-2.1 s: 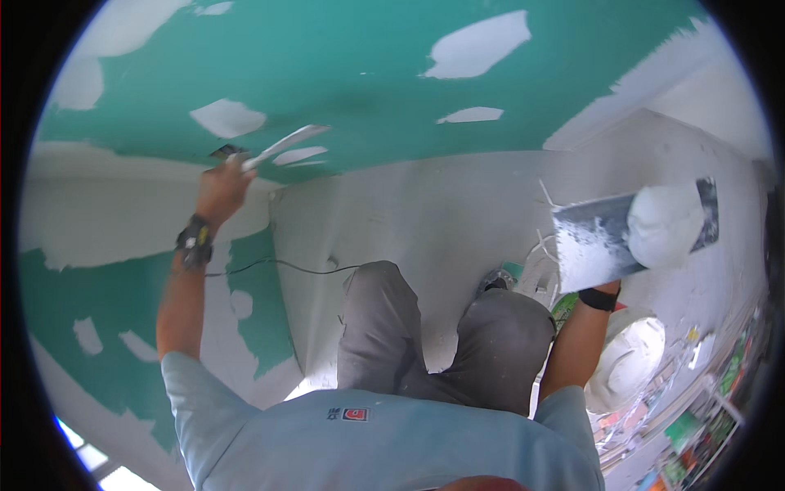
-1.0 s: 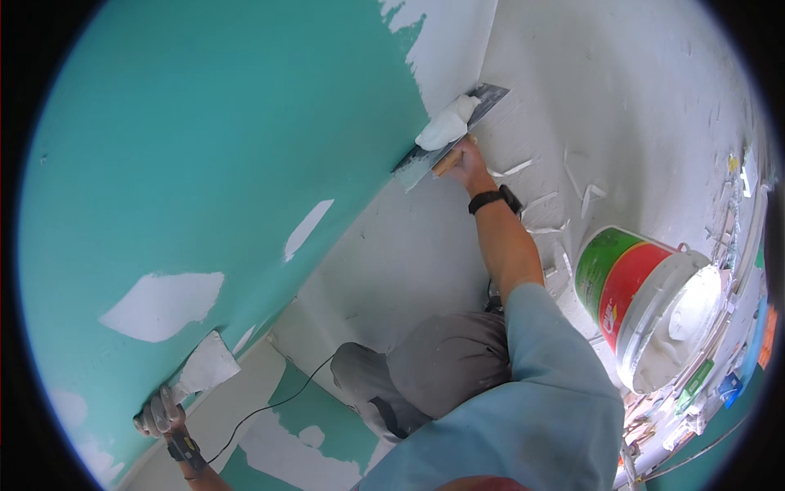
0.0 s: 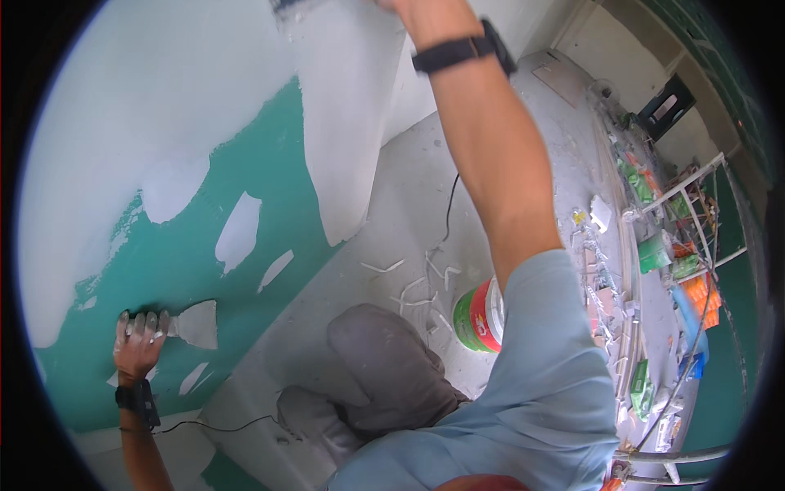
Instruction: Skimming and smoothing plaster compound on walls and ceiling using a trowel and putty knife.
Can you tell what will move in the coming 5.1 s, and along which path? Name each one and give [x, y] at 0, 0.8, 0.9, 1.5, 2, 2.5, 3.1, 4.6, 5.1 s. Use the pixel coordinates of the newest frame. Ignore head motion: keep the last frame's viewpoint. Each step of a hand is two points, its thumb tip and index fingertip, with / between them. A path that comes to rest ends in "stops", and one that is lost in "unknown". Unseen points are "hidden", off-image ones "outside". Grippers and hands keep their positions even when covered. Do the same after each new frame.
steel trowel with wooden handle: [300, 9] [416, 163] [398, 217] [359, 244] [350, 248] [339, 165] outside [354, 171] [379, 251]
plaster-covered putty knife: [190, 325] [190, 312] [192, 311] [166, 343] [162, 351] [168, 335] [197, 307] [209, 303] [179, 315]
left hand: [154, 333]/[158, 313] [142, 318]/[151, 299] [141, 314]/[151, 301] [132, 330]/[135, 327] [127, 329]/[131, 325] [126, 332]/[130, 325] [152, 315]/[159, 298] [158, 309]/[166, 298] [128, 311]/[138, 299]
right hand: outside [421, 163]/[412, 152] [403, 221]/[399, 213] [360, 254]/[359, 252] [354, 253]/[353, 251] [346, 174]/[347, 175] outside [372, 173]/[373, 171] [385, 268]/[376, 261]

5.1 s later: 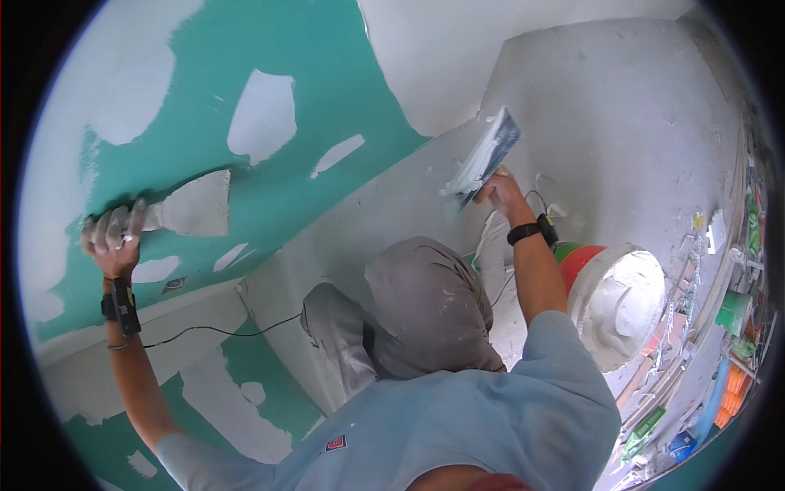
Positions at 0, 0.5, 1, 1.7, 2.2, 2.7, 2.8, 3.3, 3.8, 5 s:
steel trowel with wooden handle: [485, 157] [422, 168] [395, 140] [451, 164] [417, 161] [389, 117] [361, 70] hidden hidden [510, 91]
plaster-covered putty knife: [190, 209] [171, 239] [194, 226] [134, 209] [110, 282] [183, 226] [197, 215] [184, 201] [185, 195] [174, 217]
left hand: [128, 214]/[137, 200] [110, 230]/[118, 222] [125, 235]/[131, 226] [143, 250]/[128, 247] [129, 288]/[127, 283] [158, 259]/[145, 254] [177, 248]/[160, 245] [177, 233]/[164, 237] [180, 233]/[168, 235] [167, 258]/[155, 257]
right hand: [485, 181]/[476, 167] [421, 180]/[422, 174] [399, 156]/[400, 143] [455, 178]/[454, 160] [417, 174]/[420, 167] [394, 131]/[399, 118] [381, 90]/[389, 67] unknown

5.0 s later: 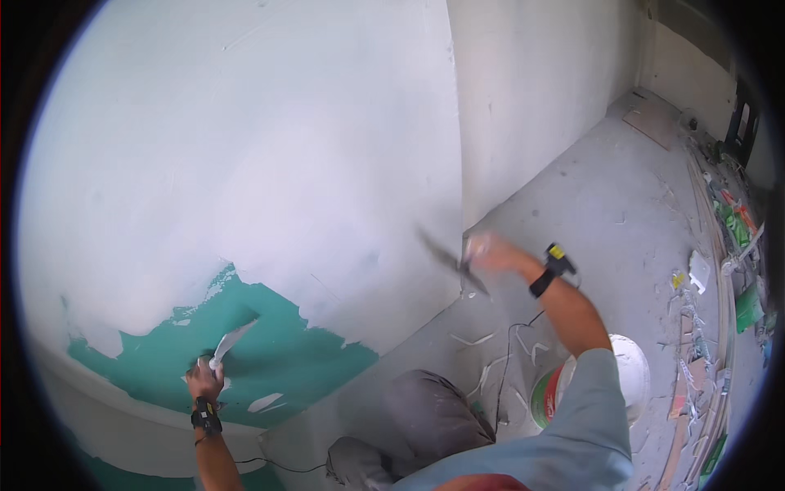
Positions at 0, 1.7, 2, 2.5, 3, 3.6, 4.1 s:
steel trowel with wooden handle: [455, 260] [428, 247] [446, 314] [481, 281] [327, 375] [285, 357] [358, 404]
plaster-covered putty knife: [229, 341] [221, 363] [226, 354] [343, 374] [299, 402] [328, 420] [331, 428]
left hand: [216, 367]/[207, 361] [211, 374]/[200, 366] [214, 374]/[205, 363] [326, 408]/[339, 409] [281, 437]/[299, 435] [312, 453]/[327, 454] [316, 450]/[302, 433]
right hand: [471, 257]/[467, 256] [442, 245]/[445, 241] [458, 302]/[456, 298] [475, 284]/[466, 278] [345, 398]/[343, 389] [306, 369]/[306, 362] [348, 415]/[341, 402]

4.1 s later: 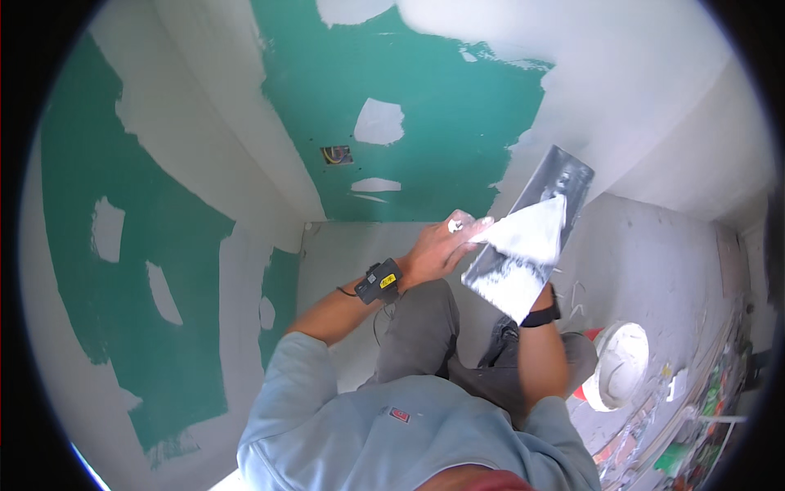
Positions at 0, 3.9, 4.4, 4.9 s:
steel trowel with wooden handle: [531, 231] [497, 231] [499, 224] [528, 107]
right hand: [515, 234]/[512, 221] [495, 236]/[497, 235] [499, 230]/[503, 228] [545, 120]/[546, 112]

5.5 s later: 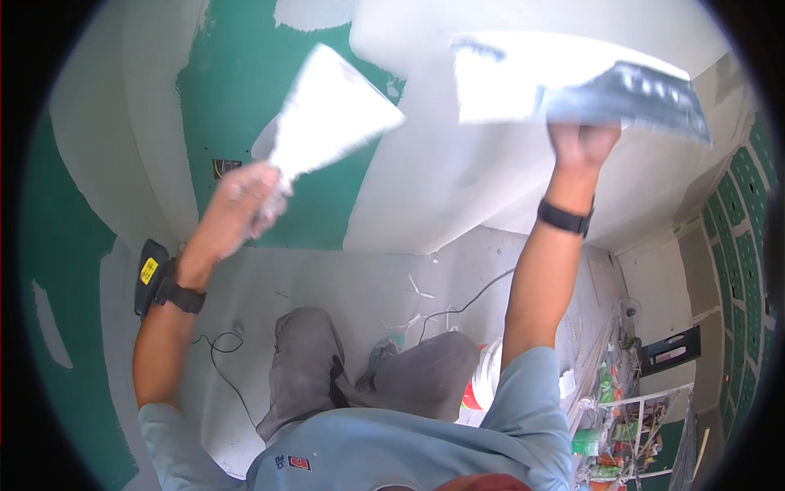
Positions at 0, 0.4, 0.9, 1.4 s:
steel trowel with wooden handle: [579, 86] [457, 238] [616, 184] [623, 126]
plaster-covered putty knife: [324, 120] [320, 105] [246, 55] [227, 69]
left hand: [274, 170]/[287, 192] [293, 150]/[304, 180] [253, 93]/[266, 102] [243, 101]/[253, 107]
right hand: [601, 90]/[596, 67] [477, 232]/[471, 225] [620, 193]/[617, 191] [631, 134]/[628, 135]

